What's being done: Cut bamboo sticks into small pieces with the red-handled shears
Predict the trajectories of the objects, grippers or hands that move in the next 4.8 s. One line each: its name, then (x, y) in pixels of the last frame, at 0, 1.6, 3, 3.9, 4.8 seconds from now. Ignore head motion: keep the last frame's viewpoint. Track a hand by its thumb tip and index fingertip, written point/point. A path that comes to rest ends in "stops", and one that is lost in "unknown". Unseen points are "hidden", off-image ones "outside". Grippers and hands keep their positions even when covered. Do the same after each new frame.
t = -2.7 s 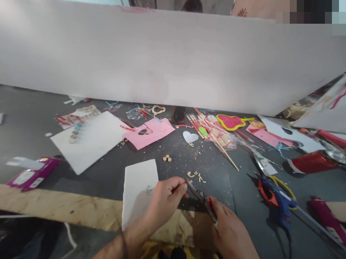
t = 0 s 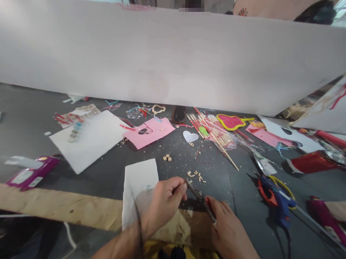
red-handled shears: (202, 200) (203, 197) (222, 185) hidden (232, 185)
short bamboo stick: (180, 186) hidden (181, 186) (167, 185) (179, 180)
small cut bamboo piece: hidden hidden hidden (181, 126) (195, 173)
right hand: (217, 221)/(205, 197) (214, 219)/(207, 192) (224, 195)/(228, 182) (181, 130)/(182, 126) (198, 173)/(196, 173)

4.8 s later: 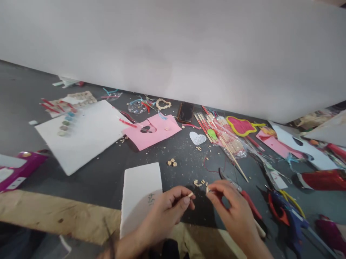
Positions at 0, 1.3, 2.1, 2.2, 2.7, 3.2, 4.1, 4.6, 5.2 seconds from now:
red-handled shears: (241, 199) (241, 199) (241, 199) (241, 199) (241, 199) (241, 199) (239, 196) (241, 195) (230, 215)
short bamboo stick: (189, 196) (207, 217) (202, 217) (202, 216) (200, 215) (203, 215) (195, 207) (197, 206) (194, 194)
small cut bamboo piece: (208, 189) (219, 221) (215, 219) (215, 219) (214, 219) (213, 219) (222, 192) stops
left hand: (191, 196)/(194, 201) (210, 217)/(211, 225) (206, 217)/(211, 220) (205, 216)/(210, 220) (203, 214)/(206, 219) (204, 215)/(207, 223) (196, 207)/(195, 216) (200, 205)/(199, 216) (196, 194)/(197, 200)
right hand: (211, 190)/(209, 189) (217, 220)/(213, 220) (214, 213)/(210, 218) (214, 212)/(210, 219) (213, 211)/(209, 219) (212, 211)/(209, 219) (244, 208)/(241, 201) (248, 210)/(247, 207) (239, 243)/(227, 210)

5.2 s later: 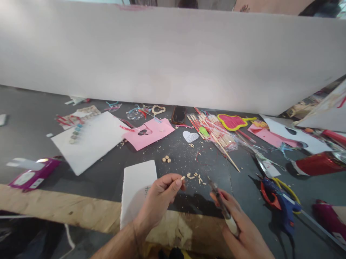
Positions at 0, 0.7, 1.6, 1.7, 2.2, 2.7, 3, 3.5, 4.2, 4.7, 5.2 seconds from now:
red-handled shears: (221, 201) (206, 196) (207, 198) (207, 198) (208, 198) (208, 200) (207, 202) (207, 198) (206, 201) stops
short bamboo stick: (181, 179) (178, 181) (180, 185) (180, 185) (181, 184) (182, 188) stops
left hand: (181, 178)/(184, 185) (182, 179)/(184, 189) (187, 184)/(184, 197) (186, 185)/(185, 198) (187, 184)/(188, 195) (189, 186)/(182, 202) (192, 188)/(186, 200) (189, 188)/(192, 193) (188, 188)/(183, 206) (187, 189)/(183, 207) (186, 187)/(187, 199)
right hand: (225, 223)/(214, 194) (220, 223)/(203, 195) (213, 216)/(213, 190) (215, 217)/(213, 189) (219, 215)/(215, 190) (220, 220)/(214, 187) (221, 222)/(212, 190) (218, 217)/(212, 189) (218, 224)/(212, 190) (219, 228)/(210, 202) (218, 221)/(213, 188)

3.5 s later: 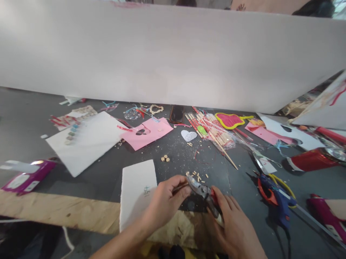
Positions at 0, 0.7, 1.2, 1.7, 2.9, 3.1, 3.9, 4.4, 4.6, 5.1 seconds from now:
left hand: (188, 186)/(191, 191) (187, 186)/(182, 204) (186, 187)/(182, 205) (185, 185)/(186, 197) (187, 186)/(189, 192) (186, 185)/(187, 197) (185, 185)/(186, 199) (187, 184)/(183, 201) (187, 186)/(184, 202) (186, 186)/(186, 198)
right hand: (217, 213)/(211, 187) (217, 220)/(210, 187) (218, 224)/(209, 199) (217, 218)/(211, 185) (219, 217)/(211, 192) (218, 217)/(210, 187) (218, 222)/(209, 197) (215, 219)/(209, 189) (216, 225)/(208, 194) (218, 220)/(209, 191)

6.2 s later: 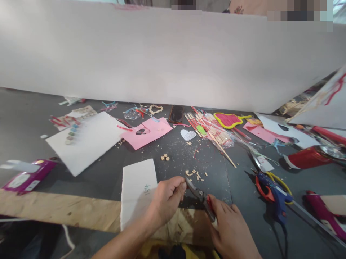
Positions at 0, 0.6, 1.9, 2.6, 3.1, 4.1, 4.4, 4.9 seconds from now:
left hand: (184, 182)/(181, 197) (184, 181)/(184, 194) (184, 181)/(185, 192) (183, 180)/(180, 196) (184, 182)/(182, 198) stops
right hand: (213, 218)/(206, 198) (215, 215)/(207, 186) (213, 215)/(208, 189) (211, 219)/(204, 197) (212, 215)/(205, 188) (210, 224)/(201, 201) (207, 221)/(201, 200) (211, 220)/(203, 193)

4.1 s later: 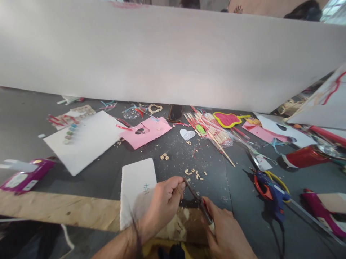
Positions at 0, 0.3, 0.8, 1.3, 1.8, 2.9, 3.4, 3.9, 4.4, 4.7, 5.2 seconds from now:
left hand: (184, 182)/(181, 198) (183, 181)/(180, 197) (185, 183)/(180, 199) (185, 180)/(180, 197) (184, 181)/(186, 190) (185, 179)/(182, 196) (187, 181)/(186, 192) (185, 181)/(179, 197) (183, 180)/(177, 195) (184, 177)/(181, 192) (186, 177)/(184, 192)
right hand: (209, 223)/(201, 200) (207, 219)/(200, 199) (210, 219)/(203, 192) (207, 220)/(200, 198) (207, 214)/(204, 194) (203, 217)/(199, 195) (208, 216)/(203, 190) (208, 214)/(203, 189) (207, 218)/(201, 194) (202, 214)/(196, 195) (200, 218)/(192, 200)

